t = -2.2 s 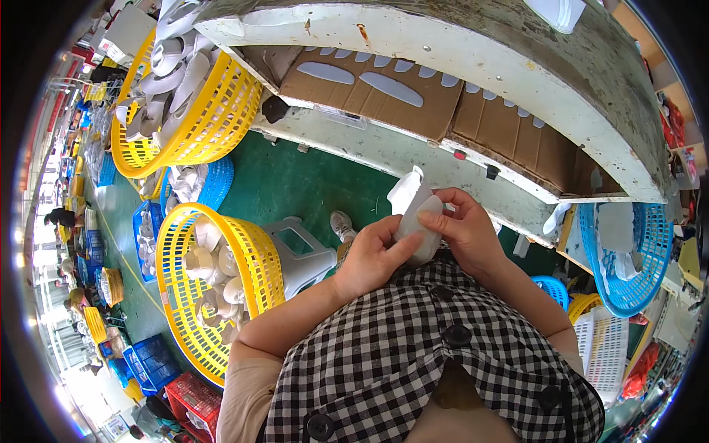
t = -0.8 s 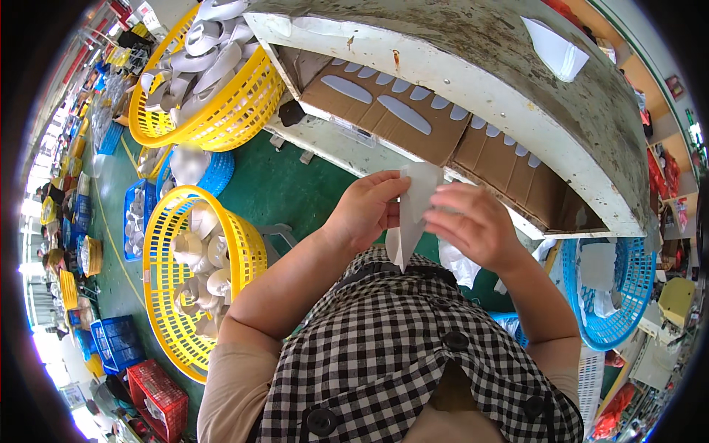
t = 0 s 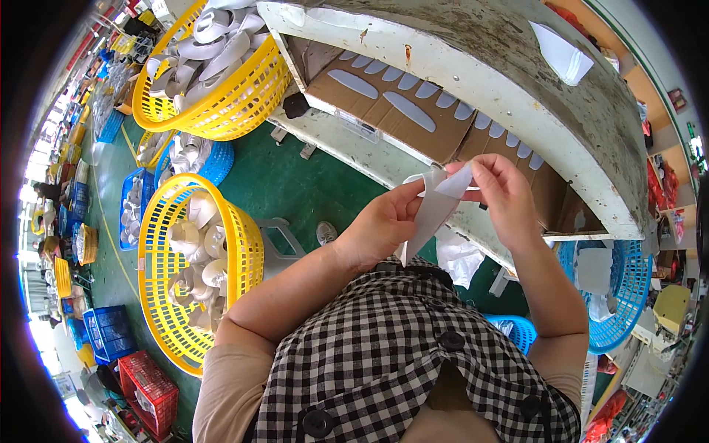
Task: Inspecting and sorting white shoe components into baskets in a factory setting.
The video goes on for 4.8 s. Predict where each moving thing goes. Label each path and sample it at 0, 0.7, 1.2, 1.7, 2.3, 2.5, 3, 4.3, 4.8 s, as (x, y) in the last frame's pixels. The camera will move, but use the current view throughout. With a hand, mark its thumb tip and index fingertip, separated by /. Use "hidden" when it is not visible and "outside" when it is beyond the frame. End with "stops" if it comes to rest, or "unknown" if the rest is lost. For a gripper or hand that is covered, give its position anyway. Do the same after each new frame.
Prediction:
white shoe upper: (430, 210) (442, 198) (431, 180) (418, 196) (417, 189) (418, 188) (424, 190) (417, 209) (421, 224)
left hand: (420, 234)/(443, 183) (413, 176)/(438, 187) (408, 157)/(427, 162) (396, 165)/(420, 175) (387, 148)/(418, 163) (388, 147)/(418, 159) (427, 219)/(427, 199) (431, 239)/(432, 223) (426, 246)/(431, 232)
right hand: (477, 166)/(467, 167) (444, 233)/(449, 229) (447, 205)/(460, 179) (427, 212)/(438, 198) (413, 227)/(430, 183) (415, 228)/(427, 177) (447, 196)/(450, 194) (458, 179)/(437, 201) (433, 203)/(436, 194)

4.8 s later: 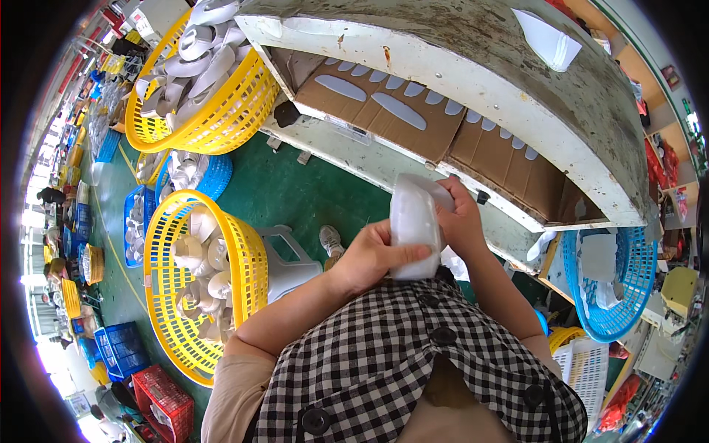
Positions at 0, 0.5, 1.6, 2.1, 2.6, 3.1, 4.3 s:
white shoe upper: (417, 225) (430, 184) (423, 216) (338, 234) (257, 227) (222, 219) (234, 169)
left hand: (421, 249)/(427, 233) (387, 209)/(392, 206) (361, 201)/(365, 220) (319, 226)/(334, 230) (222, 230)/(255, 223) (224, 250)/(224, 238) (207, 220)/(198, 222)
right hand: (428, 203)/(431, 194) (409, 223)/(405, 207) (460, 210)/(439, 204) (368, 255)/(373, 256) (282, 239)/(295, 234) (252, 240)/(250, 229) (242, 194)/(220, 165)

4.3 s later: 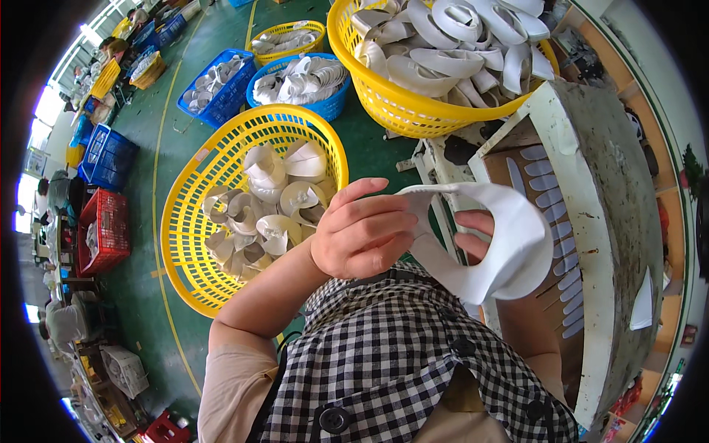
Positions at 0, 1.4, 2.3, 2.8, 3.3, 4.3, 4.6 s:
white shoe upper: (487, 238) (479, 230) (476, 252) (485, 238) (476, 243) (411, 240) (419, 251)
left hand: (403, 230)/(411, 237) (443, 196)/(445, 203) (439, 214)/(442, 222) (443, 258)/(459, 214) (431, 276)/(427, 265) (406, 250)/(398, 256) (399, 235)/(411, 242)
right hand: (460, 249)/(468, 208) (448, 221)/(448, 207) (447, 245)/(446, 230) (489, 221)/(472, 215) (434, 260)/(431, 251) (414, 275)/(417, 239) (425, 276)/(426, 245)

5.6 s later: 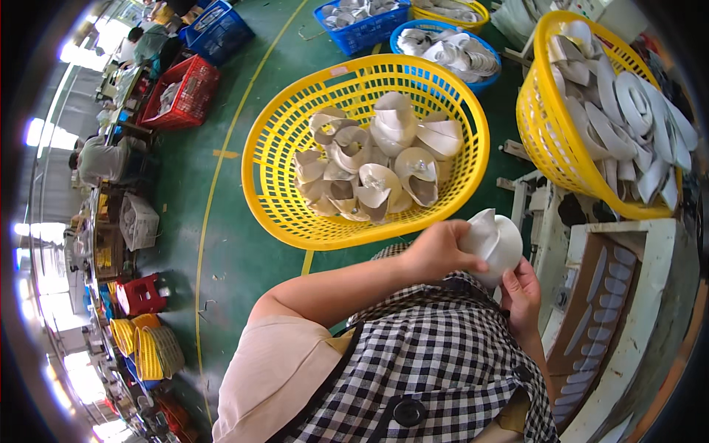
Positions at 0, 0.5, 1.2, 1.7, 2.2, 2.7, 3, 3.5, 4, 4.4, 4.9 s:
white shoe upper: (491, 244) (346, 120) hidden hidden hidden hidden hidden hidden hidden hidden hidden
white shoe upper: hidden hidden hidden (665, 113) (665, 96) hidden hidden hidden (564, 306) (542, 324) (528, 367)
white shoe upper: hidden hidden hidden (658, 132) (666, 120) hidden (644, 364) (651, 370) stops
left hand: (483, 266)/(477, 245) (347, 124)/(348, 115) (638, 136)/(638, 129) (666, 161)/(693, 161) (660, 107)/(666, 107) unknown
right hand: (507, 269)/(507, 246) (501, 258)/(495, 249) (521, 300)/(519, 290) (481, 358)/(484, 353) (497, 354)/(497, 349) (529, 353)/(532, 348) (631, 360)/(652, 367) (644, 379)/(656, 369) (556, 311)/(562, 308) (527, 335)/(547, 332) (509, 373)/(532, 371)

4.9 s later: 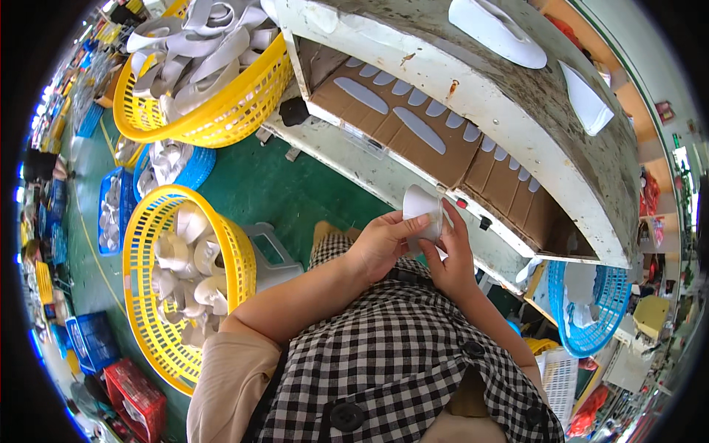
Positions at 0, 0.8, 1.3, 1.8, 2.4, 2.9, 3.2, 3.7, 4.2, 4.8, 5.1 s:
white shoe upper: (422, 216) (395, 218) (419, 217) (409, 226) (409, 226) (429, 198) (426, 201) (416, 201) (430, 221) (434, 243) (431, 236)
flat white oblong insert strip: (420, 130) (419, 129) (420, 153) (412, 186) (449, 196) (460, 205) (459, 204) (450, 207) (448, 201) (452, 242) (455, 247)
left hand: (418, 213)/(426, 216) (399, 206)/(399, 197) (432, 180)/(437, 192) (416, 206)/(416, 218) (416, 225)/(408, 216) (434, 218)/(437, 206) (434, 215)/(441, 205) (424, 213)/(433, 205) (436, 212)/(440, 207) (435, 261)/(431, 246) (436, 270)/(427, 264)
right hand: (420, 243)/(433, 210) (445, 158)/(448, 159) (441, 194)/(442, 188) (418, 181)/(412, 193) (451, 202)/(450, 189) (450, 224)/(462, 196) (449, 221)/(463, 193) (442, 221)/(454, 193) (440, 219)/(454, 191) (458, 239)/(455, 228) (452, 237)/(453, 225)

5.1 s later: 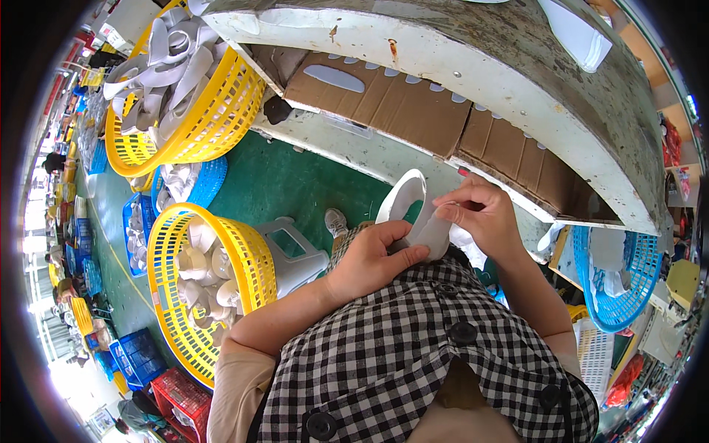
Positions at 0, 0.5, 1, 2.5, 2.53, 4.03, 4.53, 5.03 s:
white shoe upper: (417, 216) (393, 204) (415, 173) (408, 186) (409, 187) (430, 163) (409, 187) (422, 194)
flat white oblong insert strip: (433, 228) (399, 210) hidden hidden hidden hidden hidden hidden
left hand: (425, 253)/(419, 246) (400, 231)/(408, 217) (382, 157)/(407, 172) (391, 167)/(409, 167) (391, 168)/(410, 167) (383, 182)/(387, 182) (366, 173)/(385, 176) (401, 198)/(408, 187)
right hand: (439, 215)/(440, 201) (428, 176)/(425, 183) (398, 224)/(416, 209) (416, 202)/(418, 165) (417, 202)/(419, 164) (422, 201)/(410, 187) (428, 216)/(430, 206) (448, 210)/(440, 198)

